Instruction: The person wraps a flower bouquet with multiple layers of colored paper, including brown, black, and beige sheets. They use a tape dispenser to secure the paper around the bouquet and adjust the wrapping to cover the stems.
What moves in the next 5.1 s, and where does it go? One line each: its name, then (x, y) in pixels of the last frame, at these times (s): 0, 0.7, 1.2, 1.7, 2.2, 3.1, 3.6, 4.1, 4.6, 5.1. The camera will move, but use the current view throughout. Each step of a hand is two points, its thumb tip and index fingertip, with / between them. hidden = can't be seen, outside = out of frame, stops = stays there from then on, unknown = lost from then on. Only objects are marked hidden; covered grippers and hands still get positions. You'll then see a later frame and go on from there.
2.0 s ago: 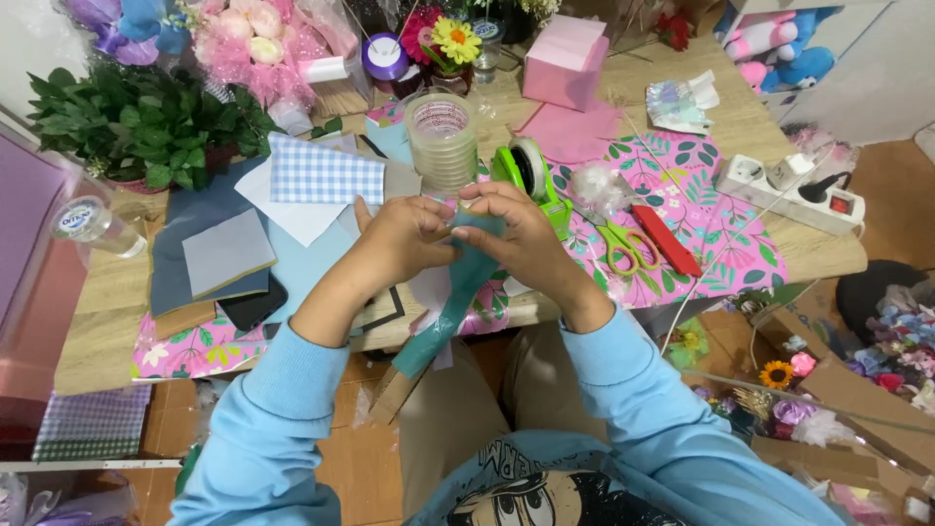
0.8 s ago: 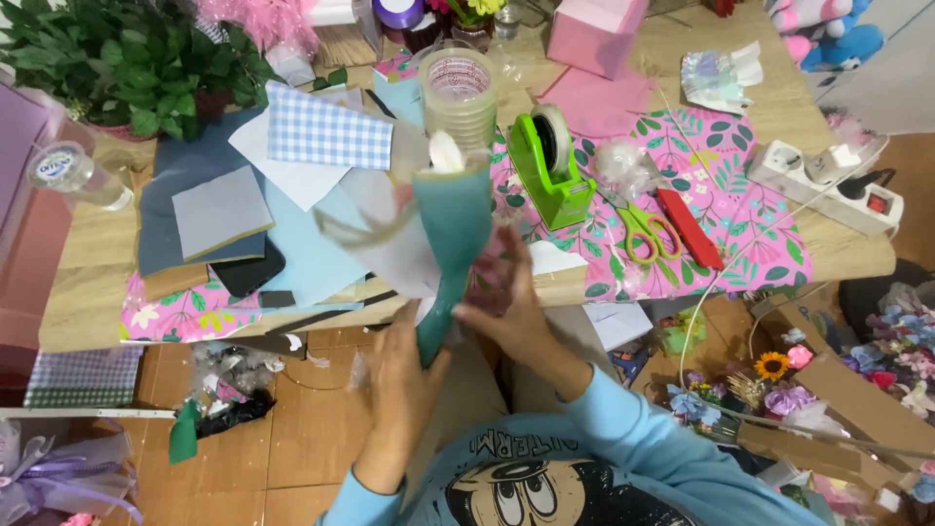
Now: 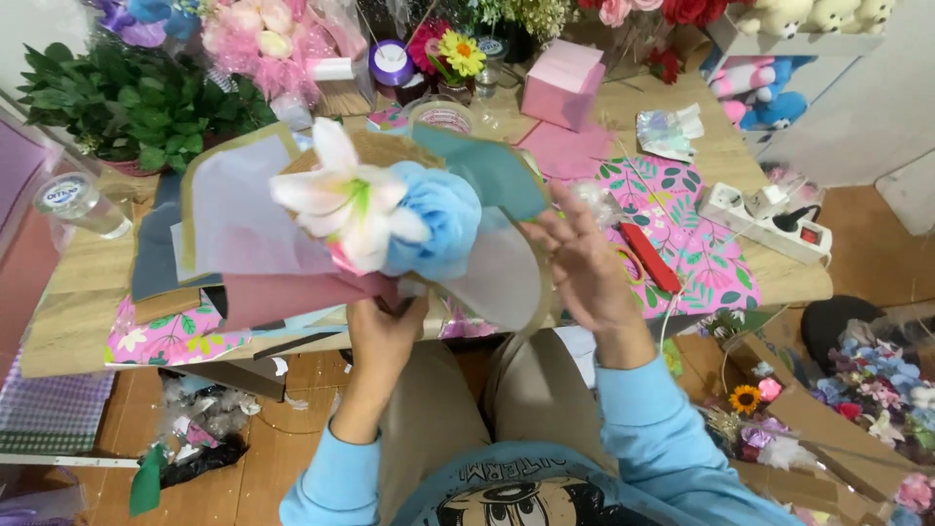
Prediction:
paper-wrapped flower bouquet: (383, 231) (438, 228) (447, 211) (429, 184) (431, 166) (470, 173) (476, 169) (490, 157) (485, 164) (483, 169)
left hand: (417, 301)/(399, 297) (434, 294)/(420, 300) (448, 311)/(429, 283) (446, 285)/(418, 237) (449, 268)/(420, 222) (480, 247)/(468, 252) (477, 242)/(462, 217) (482, 248)/(462, 215) (442, 231)/(395, 189) (445, 224)/(447, 201)
right hand: (587, 256)/(558, 186) (493, 235)/(543, 127) (493, 237)/(520, 132) (600, 150)/(613, 108) (644, 160)/(623, 143) (498, 273)/(511, 234) (499, 261)/(519, 221) (486, 261)/(494, 220) (485, 260)/(496, 221) (483, 263)/(502, 221)

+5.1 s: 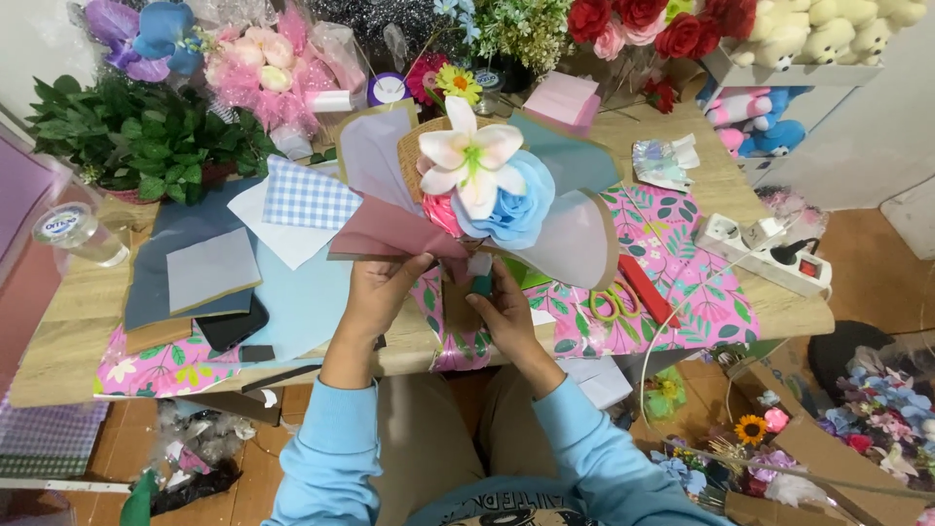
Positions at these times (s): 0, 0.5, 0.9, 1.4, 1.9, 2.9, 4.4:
paper-wrapped flower bouquet: (470, 205) (460, 203) (460, 193) (416, 211) (421, 229) (428, 210) (463, 130)
left hand: (430, 262)/(432, 239) (435, 257)/(425, 235) (485, 286)/(447, 253) (449, 289)/(418, 260) (450, 297)/(430, 298) (446, 291)/(428, 286) (459, 239)/(432, 203)
right hand: (473, 296)/(492, 254) (470, 295)/(485, 254) (466, 296)/(479, 255) (587, 230)/(595, 183) (540, 203)/(559, 172) (541, 236)/(551, 233) (465, 229)/(479, 192)

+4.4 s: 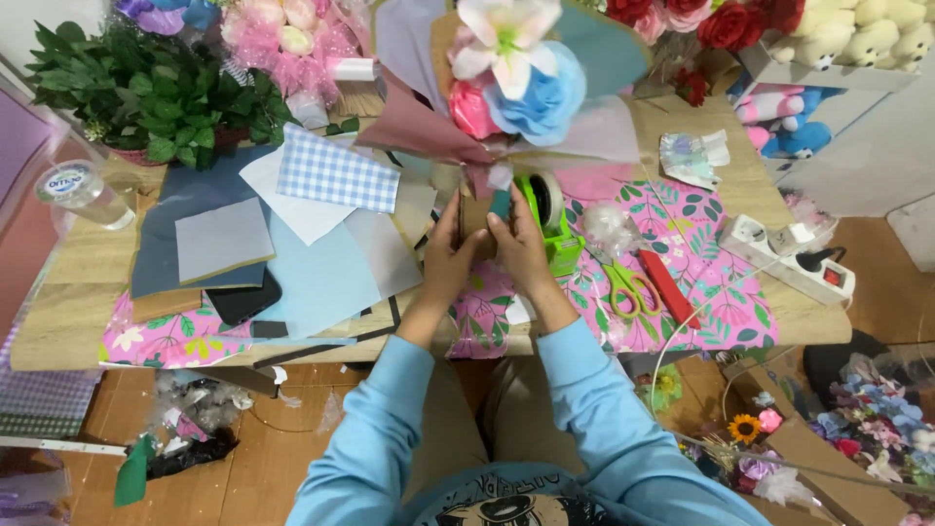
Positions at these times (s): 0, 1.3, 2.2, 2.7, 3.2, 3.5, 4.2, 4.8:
paper-wrapped flower bouquet: (500, 110) (508, 112) (526, 104) (513, 108) (490, 118) (520, 121) (504, 117) (505, 118)
light blue paper sheet: (321, 270) (321, 270) (321, 270) (321, 270) (307, 260) (276, 234) (307, 258) (301, 246)
blue gingham paper sheet: (336, 169) (336, 169) (336, 169) (336, 169) (336, 169) (261, 150) (325, 167) (286, 155)
white paper sheet: (297, 205) (297, 205) (297, 205) (297, 205) (297, 205) (251, 187) (292, 205) (268, 199)
pale grey sheet with gold edge: (384, 254) (384, 254) (384, 254) (384, 254) (373, 244) (296, 210) (371, 245) (327, 221)
left hand: (488, 224)/(461, 185) (475, 237)/(444, 194) (481, 238)/(459, 194) (482, 239)/(447, 194) (359, 294)/(348, 247) (268, 263)/(257, 238) (357, 305)/(319, 245) (325, 294)/(292, 259)
right hand: (493, 214)/(510, 176) (485, 229)/(495, 199) (498, 236)/(504, 212) (488, 233)/(504, 199) (482, 242)/(500, 207) (485, 242)/(504, 206) (478, 250)/(511, 204) (464, 282)/(470, 268)

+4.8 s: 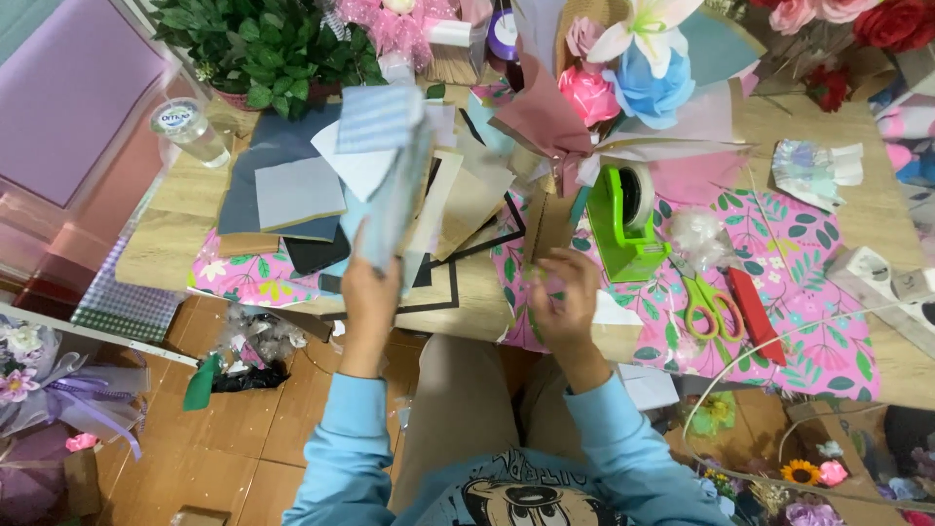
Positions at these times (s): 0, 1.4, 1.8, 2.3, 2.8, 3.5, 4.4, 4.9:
dark brown sheet with black border: (428, 178) (428, 178) (437, 219) (517, 310) (511, 241) (525, 257) (533, 241) (509, 205)
light blue paper sheet: (377, 212) (333, 208) (331, 197) (385, 237) stops
blue gingham paper sheet: (377, 118) (341, 99) (335, 102) (415, 136) stops
white paper sheet: (354, 161) (325, 153) (311, 157) (376, 169) stops
pale grey sheet with gold edge: (405, 190) (361, 196) (347, 182) (462, 232) stops
blue patterned paper sheet: (409, 197) (374, 135) (363, 161) hidden hidden hidden hidden hidden
left hand: (392, 261)/(366, 223) (354, 242)/(334, 221) (354, 243)/(334, 228) (490, 318)/(508, 273) (535, 301)/(527, 279) (547, 285)/(553, 270) (563, 288)/(567, 270) (565, 257)/(564, 261)
right hand: (533, 274)/(542, 261) (399, 223)/(387, 191) (466, 218)/(454, 177) (542, 306)/(495, 291) (546, 326)/(582, 256) (594, 313)/(599, 274) (597, 274)/(587, 262) (573, 264)/(574, 242)

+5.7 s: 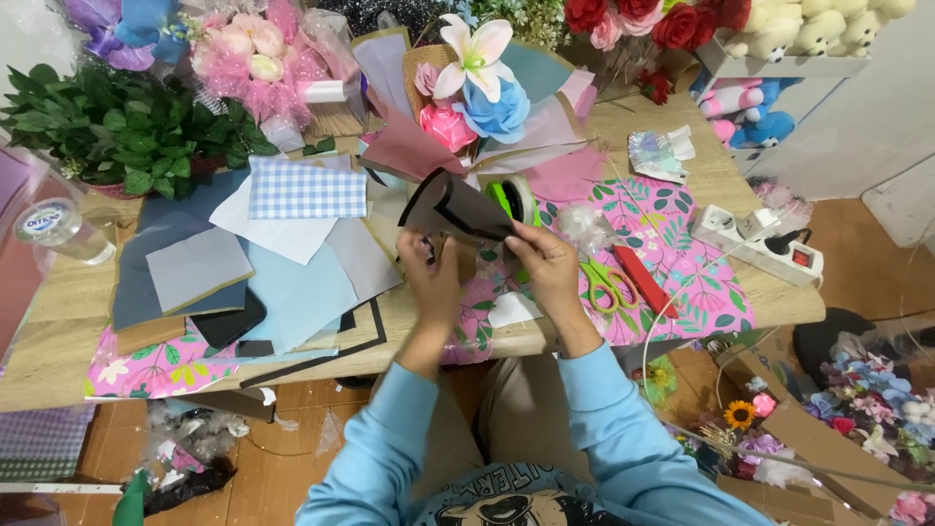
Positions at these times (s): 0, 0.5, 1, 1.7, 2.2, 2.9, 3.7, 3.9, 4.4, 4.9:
paper-wrapped flower bouquet: (470, 129) (468, 126) (446, 143) (465, 184) (491, 220) (491, 228) (472, 257) (473, 252) (432, 255) (423, 245)
dark brown sheet with black border: (457, 210) (420, 199) (399, 216) (415, 262) (448, 297) (461, 298) (432, 312) (436, 311) (399, 329) (380, 328)
left hand: (453, 244)/(426, 230) (470, 220)/(439, 205) (470, 246)/(460, 231) (486, 261)/(468, 261) (498, 283)/(482, 272) (508, 296)/(489, 279) (507, 309)/(488, 294) (500, 305)/(482, 286) (469, 295)/(476, 293) (450, 300)/(471, 301)
right hand: (510, 241)/(514, 223) (482, 203)/(479, 188) (471, 223)/(468, 211) (491, 263)/(486, 252) (512, 284)/(508, 282) (510, 334)/(514, 285) (510, 327)/(504, 302) (512, 317)/(505, 296) (524, 314)/(525, 285) (564, 311)/(559, 292)

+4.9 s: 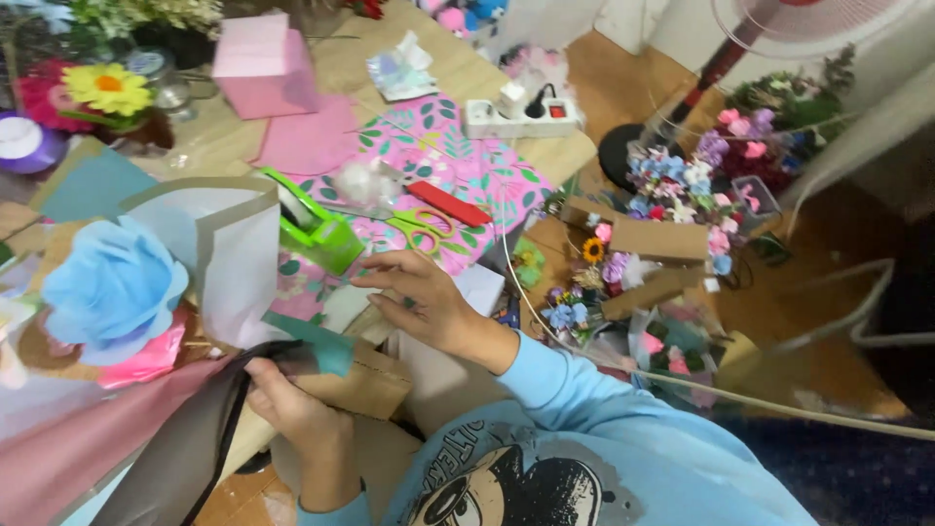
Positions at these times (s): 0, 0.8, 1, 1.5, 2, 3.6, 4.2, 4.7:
paper-wrapped flower bouquet: (153, 336) (162, 320) (104, 362) (163, 339) (220, 284) (263, 283) (299, 317) (303, 314)
dark brown sheet with black border: (183, 446) (212, 406) (153, 492) (217, 424) (276, 354) (339, 353) (384, 326) (371, 323)
green tape dispenser: (313, 224) (314, 211) (281, 220) (257, 261) (154, 267) stops
left hand: (252, 359)/(283, 339) (260, 363)/(286, 327) (218, 386)/(238, 397) (256, 343)/(256, 334) (311, 293)/(297, 294) (346, 289)/(352, 282) (395, 394)/(405, 394) (354, 247)/(338, 250)
right hand: (376, 293)/(355, 282) (348, 285)/(362, 219) (326, 282)/(341, 216) (310, 283)/(333, 236) (315, 306)/(294, 289) (331, 295)/(321, 279) (363, 302)/(361, 294) (351, 294)/(351, 287)

